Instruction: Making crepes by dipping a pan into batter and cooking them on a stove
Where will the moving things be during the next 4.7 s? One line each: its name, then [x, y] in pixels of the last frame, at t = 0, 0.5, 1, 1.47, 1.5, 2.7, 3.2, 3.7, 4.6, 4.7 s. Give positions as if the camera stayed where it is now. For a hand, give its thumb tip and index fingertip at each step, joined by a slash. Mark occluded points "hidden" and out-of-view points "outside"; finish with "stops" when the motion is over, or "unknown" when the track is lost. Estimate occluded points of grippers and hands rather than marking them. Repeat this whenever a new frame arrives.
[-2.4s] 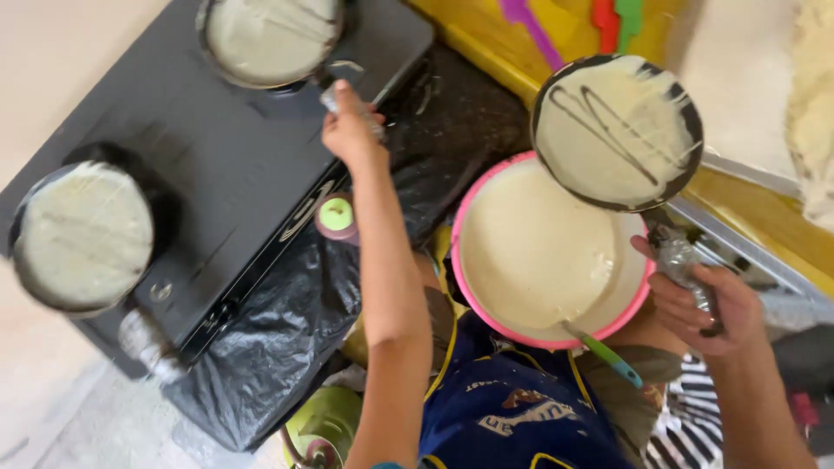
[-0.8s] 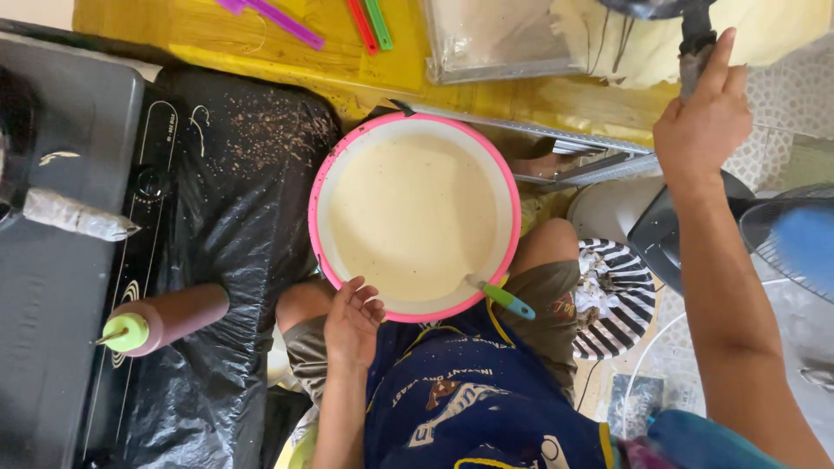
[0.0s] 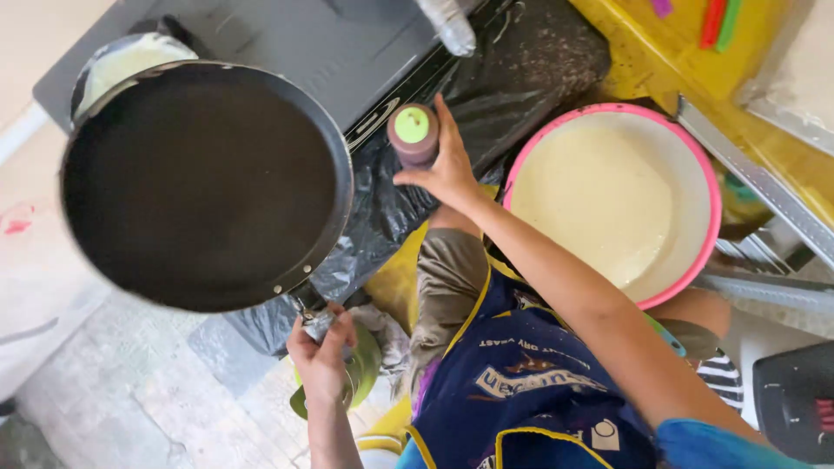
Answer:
black crepe pan with wrapped handle: [206, 186] [533, 198] [609, 213] [402, 139] [384, 142] [656, 97] [666, 111] [650, 112] [590, 143] [606, 154]
chocolate squeeze bottle with green cap: [414, 137] [597, 255] [703, 284] [561, 126] [535, 123] [446, 116] stops
left hand: [344, 317]/[341, 315] [495, 292]/[478, 316] [550, 302]/[530, 320] [443, 291]/[433, 306] [432, 292]/[425, 306] [329, 391]/[312, 397] [312, 388]/[318, 394] [314, 387]/[320, 397] [625, 323]/[607, 301] [601, 313]/[592, 289]
right hand: [393, 181]/[441, 97] [580, 290]/[591, 220] [660, 297]/[696, 248] [534, 143]/[572, 96] [505, 142]/[542, 93] [670, 255]/[650, 233] [695, 261]/[673, 238] [683, 264]/[656, 242] [626, 285]/[580, 296] [610, 289]/[589, 316]

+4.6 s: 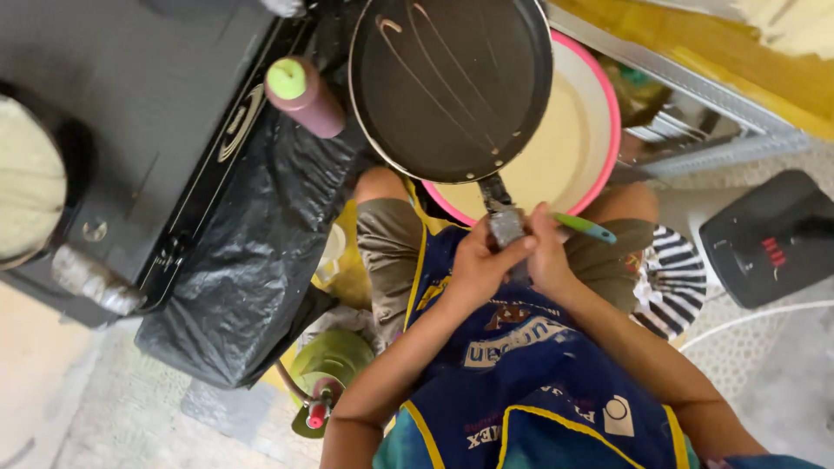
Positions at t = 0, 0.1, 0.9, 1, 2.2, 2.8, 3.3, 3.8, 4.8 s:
black crepe pan with wrapped handle: [450, 81] [468, 86] [485, 108] [493, 103] [512, 67] [558, 129] [575, 127] [535, 107] [524, 117]
ladle with green handle: [581, 227] [581, 227] [631, 151] [622, 152] [567, 129] [610, 121] [619, 118] [626, 158] [568, 205]
left hand: [536, 241]/[518, 226] [517, 239]/[505, 219] [436, 199]/[406, 208] [438, 188]/[410, 194] [500, 166]/[498, 189] [506, 214]/[495, 228] [518, 226]/[506, 237] [496, 203]/[485, 220] [446, 189]/[425, 190]
right hand: [534, 205]/[503, 231] [526, 214]/[522, 246] [706, 176]/[698, 153] [700, 177]/[699, 158] [649, 193]/[645, 163] [653, 190]/[666, 162] [663, 184]/[681, 153] [697, 223]/[700, 192] [599, 231]/[591, 219]

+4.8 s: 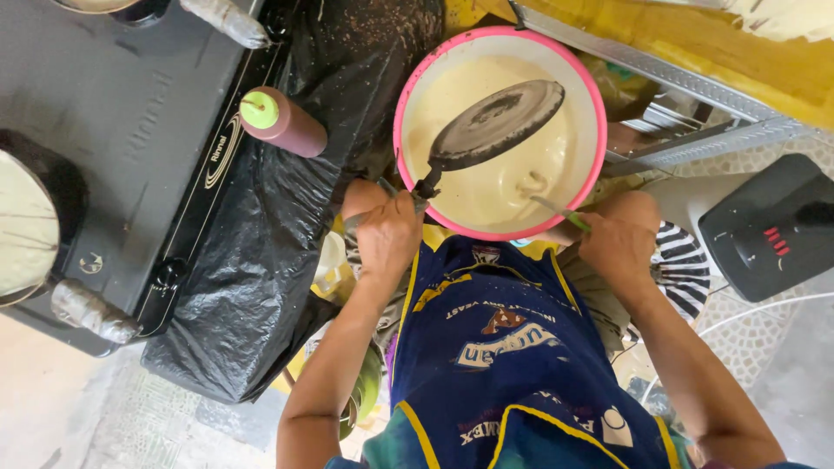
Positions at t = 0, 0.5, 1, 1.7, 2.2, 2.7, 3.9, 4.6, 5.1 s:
black crepe pan with wrapped handle: [496, 125] [468, 128] [253, 66] outside hidden hidden hidden hidden hidden
black crepe pan with wrapped handle: [23, 228] [23, 228] outside [453, 39] outside outside outside outside outside
ladle with green handle: [554, 206] [564, 214] [575, 222] stops
crepe with chocolate stripes: [23, 224] [23, 224] outside [421, 42] outside outside outside outside outside
left hand: [424, 200]/[404, 202] [475, 218]/[477, 231] [262, 211]/[283, 222] [75, 276]/[111, 269] unknown
right hand: [586, 231]/[578, 218] [487, 248]/[495, 225] outside/[22, 309] [560, 190]/[513, 180] [768, 117]/outside [778, 98]/outside outside outside [768, 65]/[769, 47]

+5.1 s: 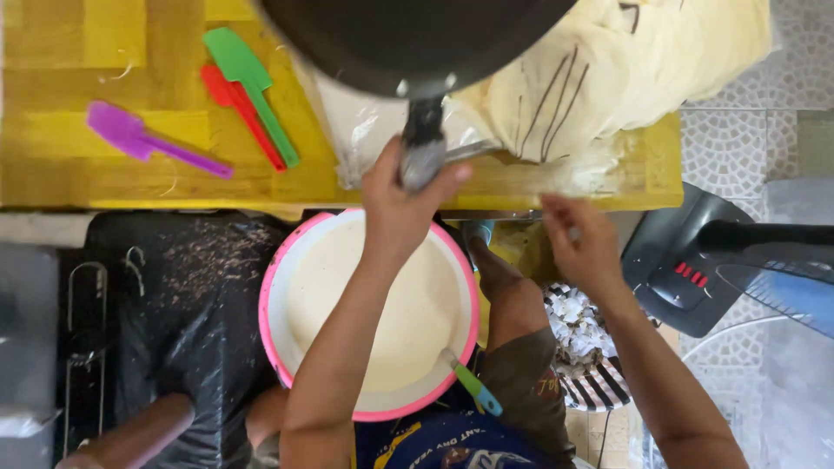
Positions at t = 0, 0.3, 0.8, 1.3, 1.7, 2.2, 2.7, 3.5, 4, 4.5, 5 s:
black crepe pan with wrapped handle: [417, 36] outside outside [322, 380] [331, 383] outside [167, 444] [302, 347] [293, 351] [284, 330] [346, 320]
chocolate squeeze bottle with green cap: [130, 436] [124, 430] [113, 419] [344, 377] [413, 393] [205, 377] [115, 442] stops
ladle with green handle: [470, 382] [470, 382] [470, 382] [470, 382] [470, 382] [470, 382] [466, 367] [457, 337] [348, 386] [312, 391] [357, 373]
left hand: [468, 172]/[430, 153] outside outside outside outside outside outside [293, 439]/[267, 441] [292, 425]/[296, 440] [314, 426]/[332, 420] [339, 388]/[356, 393]
right hand: [553, 211]/[545, 196] [406, 346]/[374, 312] outside/[95, 398] [348, 435]/[338, 365] [382, 440]/[390, 361] [182, 439]/[177, 354] [339, 392]/[333, 352] [537, 339]/[520, 305] [449, 381]/[427, 358] [434, 385]/[401, 367] [451, 389]/[436, 362]

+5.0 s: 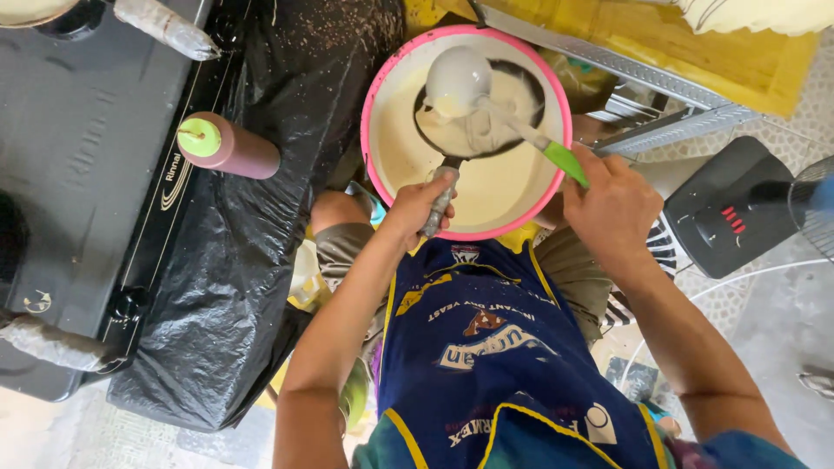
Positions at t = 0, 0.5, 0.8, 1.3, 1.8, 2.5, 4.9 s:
black crepe pan with wrapped handle: [36, 12] [36, 12] [36, 12] [36, 12] [36, 12] outside hidden
black crepe pan with wrapped handle: [480, 109] [494, 113] [489, 118] [468, 131] [478, 121] [419, 61] [54, 9]
ladle with green handle: [515, 124] [572, 97] [566, 107] [532, 184] [519, 214] [540, 221] [540, 221]
left hand: [448, 173]/[450, 193] [454, 214]/[448, 224] [450, 209]/[443, 221] [399, 208]/[380, 189] [399, 208]/[384, 198] [388, 170]/[392, 192] [415, 162]/[430, 159]
right hand: [574, 180]/[575, 147] [620, 167]/[631, 131] [611, 168]/[625, 142] [569, 211]/[564, 197] [543, 228]/[539, 213] outside/[136, 28] unknown

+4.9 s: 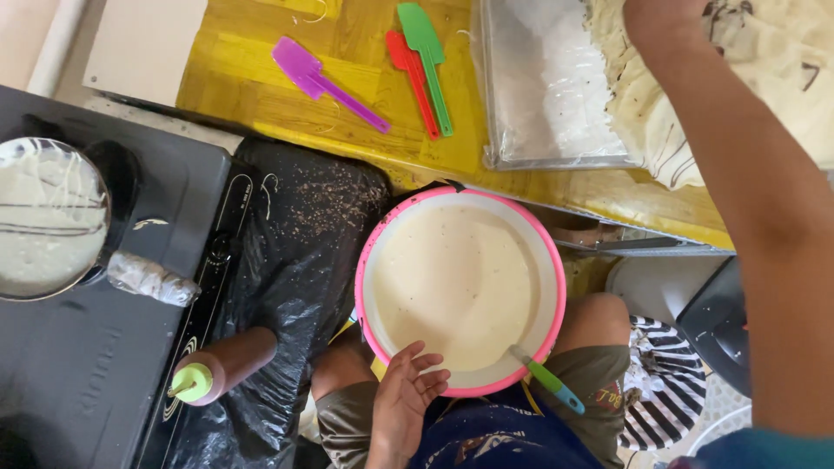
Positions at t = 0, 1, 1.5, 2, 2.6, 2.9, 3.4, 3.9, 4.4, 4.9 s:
black crepe pan with wrapped handle: hidden outside [347, 463] [314, 465] outside [213, 463] [316, 302] [599, 353] outside outside
chocolate squeeze bottle with green cap: [224, 365] [237, 369] [467, 373] [496, 374] [361, 366] [302, 363] [214, 358] stops
green spatula: [426, 65] [426, 65] [426, 65] [426, 65] [426, 65] [426, 65] [435, 81] [643, 355] outside [720, 432]
left hand: [404, 357]/[420, 342] outside [423, 450]/[425, 458] [398, 463]/outside outside outside [374, 422]/[382, 426] [506, 424]/[493, 439] outside outside

